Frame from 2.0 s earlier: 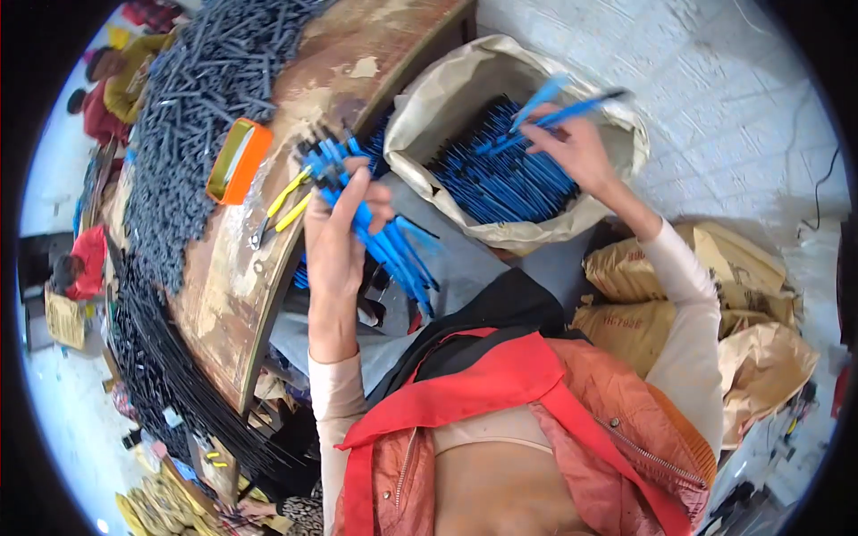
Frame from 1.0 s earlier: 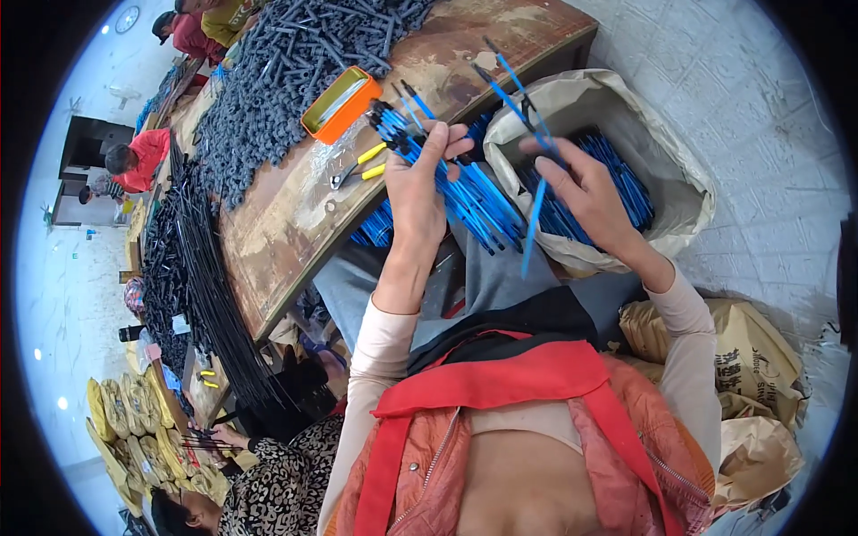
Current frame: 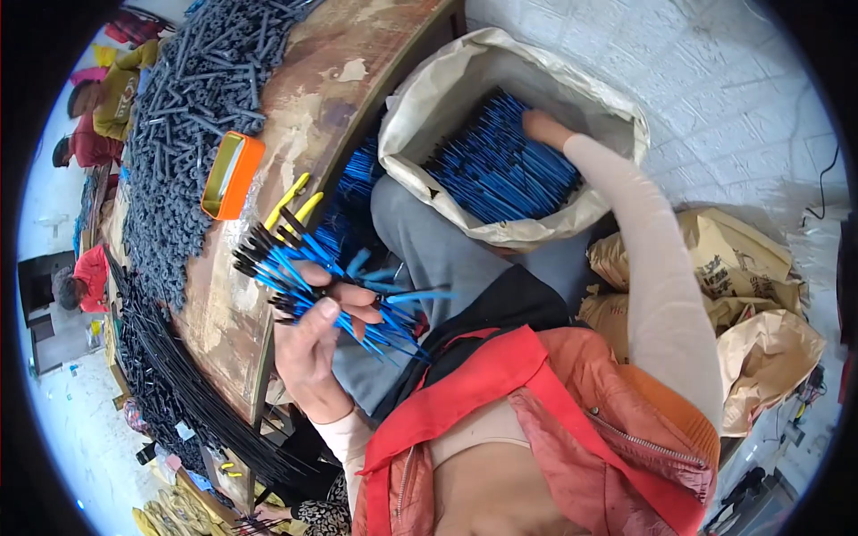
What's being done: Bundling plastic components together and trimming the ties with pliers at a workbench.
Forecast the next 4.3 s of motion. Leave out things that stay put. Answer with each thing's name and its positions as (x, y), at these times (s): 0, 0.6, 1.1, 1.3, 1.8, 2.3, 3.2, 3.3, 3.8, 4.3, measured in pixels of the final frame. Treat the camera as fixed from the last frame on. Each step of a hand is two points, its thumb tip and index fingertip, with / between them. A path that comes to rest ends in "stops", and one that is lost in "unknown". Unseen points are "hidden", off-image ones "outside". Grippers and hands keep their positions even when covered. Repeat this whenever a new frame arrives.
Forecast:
bundle of blue umbrella ribs with black tips: (328, 288) (345, 234) (318, 253) (269, 312) (254, 370) (272, 403) (284, 325) (281, 321) (268, 326) (291, 313)
blue folding umbrella rib: hidden (539, 101) (390, 247) (319, 271) (275, 362) (276, 394) hidden hidden hidden hidden
left hand: (322, 310)/(315, 270) (331, 219)/(329, 196) (336, 225)/(324, 203) (276, 276)/(268, 279) (251, 376)/(238, 356) (265, 416)/(254, 397) (257, 314)/(270, 289) (272, 306)/(272, 285) (274, 307)/(276, 296) (291, 306)/(277, 286)
right hand: (526, 126)/(527, 126) (542, 110)/(533, 100) (371, 255)/(376, 283) (356, 296)/(326, 261) (292, 363)/(299, 363) (299, 392)/(306, 387) (241, 195)/(247, 196) (224, 189)/(229, 193) (242, 314)/(225, 313) (240, 158)/(241, 152)

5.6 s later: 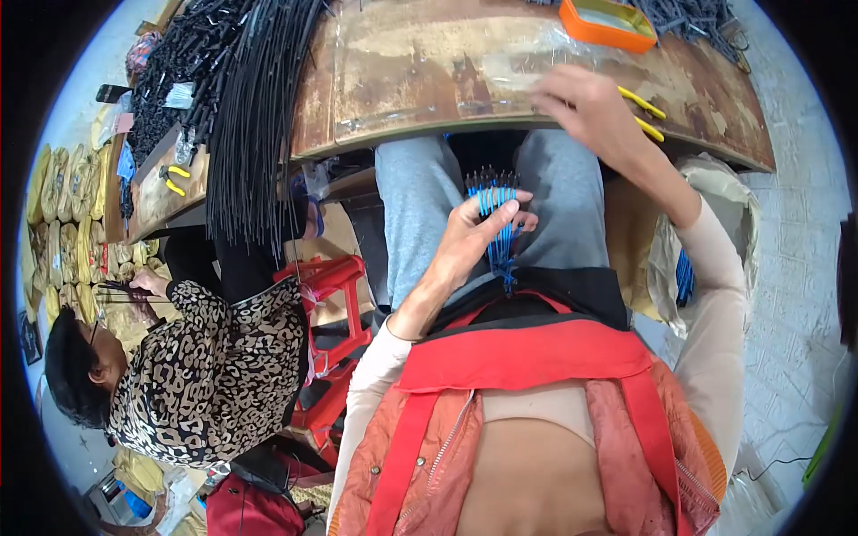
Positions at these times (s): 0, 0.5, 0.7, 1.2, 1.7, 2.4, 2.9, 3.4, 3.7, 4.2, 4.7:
bundle of blue umbrella ribs with black tips: (496, 221) (515, 221) (517, 225) (511, 224) (502, 227) (510, 225) (512, 226) (509, 224) (521, 208) (534, 177) (516, 154)
thin metal wire: hidden (544, 185) (542, 184) (531, 184) (518, 183) (521, 185) (519, 187) (514, 185) (519, 165) (561, 160) (516, 127)
left hand: (514, 204)/(525, 198) (533, 212)/(544, 204) (533, 213)/(543, 206) (530, 212)/(540, 208) (522, 211)/(534, 206) (524, 205)/(541, 205) (527, 208)/(542, 207) (525, 209)/(539, 213) (546, 207)/(554, 193) (554, 167)/(564, 154) (537, 144)/(548, 133)
right hand: (537, 95)/(529, 84) (576, 204)/(558, 184) (579, 213)/(555, 184) (575, 198)/(549, 178) (560, 193)/(536, 178) (559, 193)/(540, 175) (564, 197)/(535, 180) (540, 200)/(520, 163) (576, 105)/(566, 76) (538, 89)/(536, 77) (601, 105)/(591, 87)

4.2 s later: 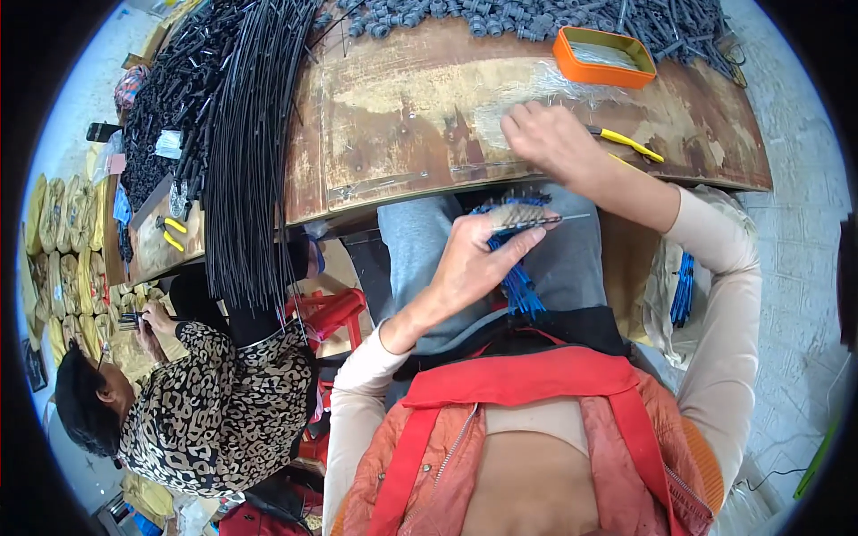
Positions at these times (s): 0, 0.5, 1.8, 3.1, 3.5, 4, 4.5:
bundle of blue umbrella ribs with black tips: (516, 241) (499, 216) (507, 226) (515, 225) (517, 225) (519, 224) (523, 228)
thin metal wire: (543, 222) (498, 188) (512, 196) (490, 183) (488, 183) (491, 182) (496, 182)
left hand: (536, 231)/(546, 215) (519, 207)/(531, 192) (531, 217)/(542, 204) (535, 212)/(550, 198) (537, 211)/(550, 196) (540, 212)/(554, 200) (544, 214)/(556, 202)
right hand: (523, 135)/(521, 123) (585, 171)/(575, 154) (594, 208)/(576, 180) (598, 194)/(569, 174) (600, 191)/(574, 171) (592, 194)/(567, 171) (593, 190)/(568, 172)

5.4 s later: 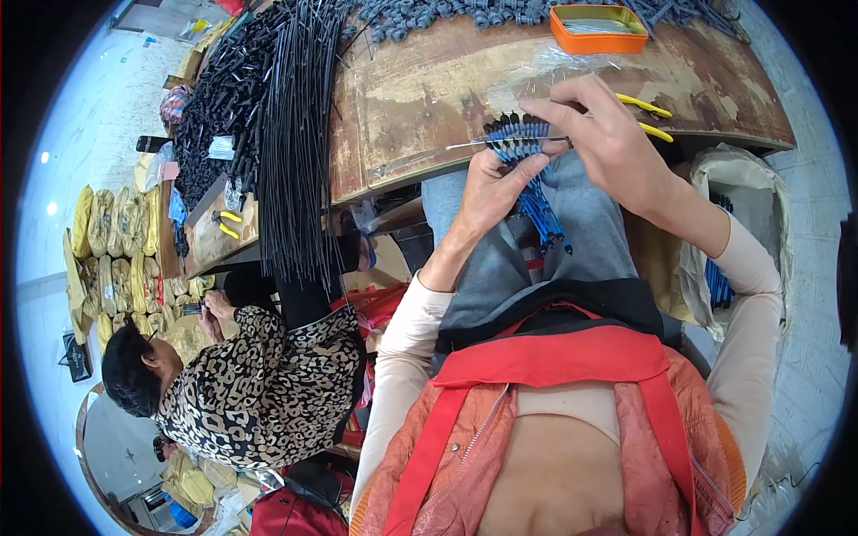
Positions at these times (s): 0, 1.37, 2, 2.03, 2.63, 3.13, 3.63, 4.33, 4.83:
bundle of blue umbrella ribs with black tips: (526, 172) (532, 180) (535, 175) (535, 176) (537, 174) (538, 173) (540, 199) (503, 158) (535, 178)
thin metal wire: (499, 141) (515, 144) (516, 138) (517, 138) (519, 138) (521, 137) hidden hidden hidden
thin metal wire: hidden hidden hidden hidden (570, 106) (566, 111) (545, 128) hidden hidden
left hand: (542, 161)/(550, 146) (553, 170)/(565, 157) (558, 162)/(568, 150) (558, 162)/(569, 150) unknown
right hand: (570, 133)/(529, 101) (585, 136)/(540, 113) (592, 133)/(546, 103) (592, 133)/(548, 103) (633, 113)/(607, 94) (614, 116)/(598, 98) (613, 110)/(600, 83) (559, 180)/(506, 172) (555, 185)/(531, 170)

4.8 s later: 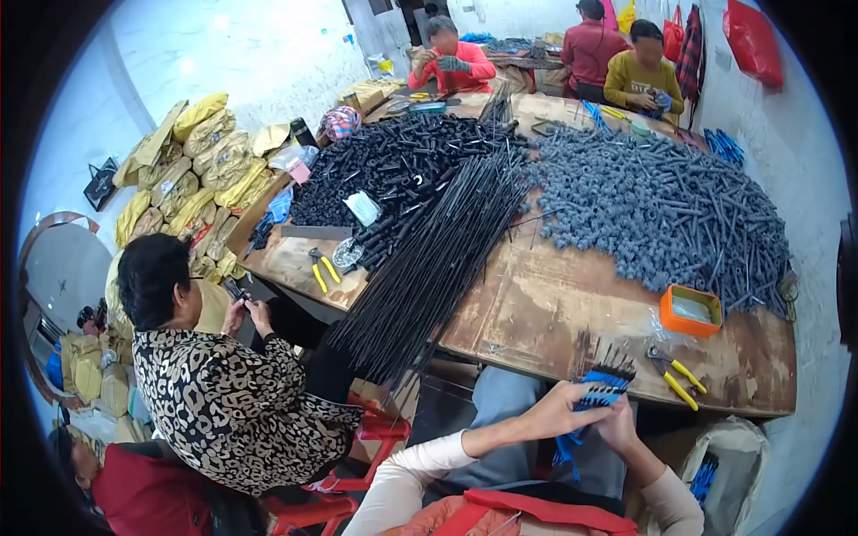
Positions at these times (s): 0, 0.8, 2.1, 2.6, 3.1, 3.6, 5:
bundle of blue umbrella ribs with black tips: (594, 399) (600, 374) (586, 394) (584, 402) stops
thin metal wire: hidden hidden (586, 377) (585, 402) (564, 404) (580, 406) (592, 401)
thin metal wire: hidden (617, 337) (598, 363) (591, 390) (578, 393) (590, 392) (594, 388)
left hand: (607, 415)/(617, 398) (610, 378)/(619, 368) (593, 399)/(601, 369) (581, 402)/(609, 372) (581, 399)/(604, 373) (583, 397)/(605, 371) (583, 403)/(612, 368)
right hand: (602, 410)/(588, 391) (603, 365)/(597, 363) (585, 390)/(577, 381) (583, 425)/(596, 390) (691, 311)/(690, 307) (635, 352)/(626, 341) (623, 343)/(618, 332)

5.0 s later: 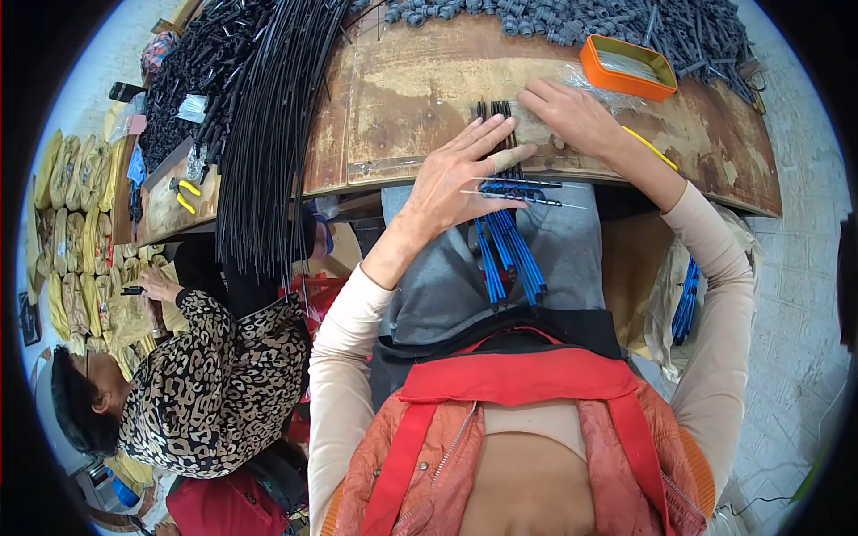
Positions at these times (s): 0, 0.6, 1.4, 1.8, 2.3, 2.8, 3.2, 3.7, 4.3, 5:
bundle of blue umbrella ribs with black tips: (503, 201) (508, 202) (506, 204) (504, 202) (496, 201) (532, 202) (523, 203) (536, 200) (535, 206) (532, 226)
thin metal wire: (519, 181) (527, 176) (539, 184) (538, 184) (523, 177) hidden hidden hidden hidden hidden
gray plastic umbrella runner: hidden hidden hidden hidden hidden hidden hidden (510, 20) (482, 69) (457, 122)
left hand: (512, 203)/(535, 149) (520, 202)/(544, 154) (519, 207)/(542, 157) (519, 206)/(542, 155) (512, 206)/(532, 155) (551, 222)/(557, 197) (519, 242)/(534, 200) (525, 33)/(507, 16) (492, 74)/(494, 61) (471, 129)/(467, 94)
right hand: (542, 114)/(531, 103) (534, 115)/(521, 100) (548, 118)/(539, 102) (537, 114)/(534, 101) (518, 204)/(494, 156) (509, 196)/(492, 161) (504, 201)/(496, 177) (509, 197)/(498, 174) (513, 195)/(509, 161) (514, 195)/(516, 172)

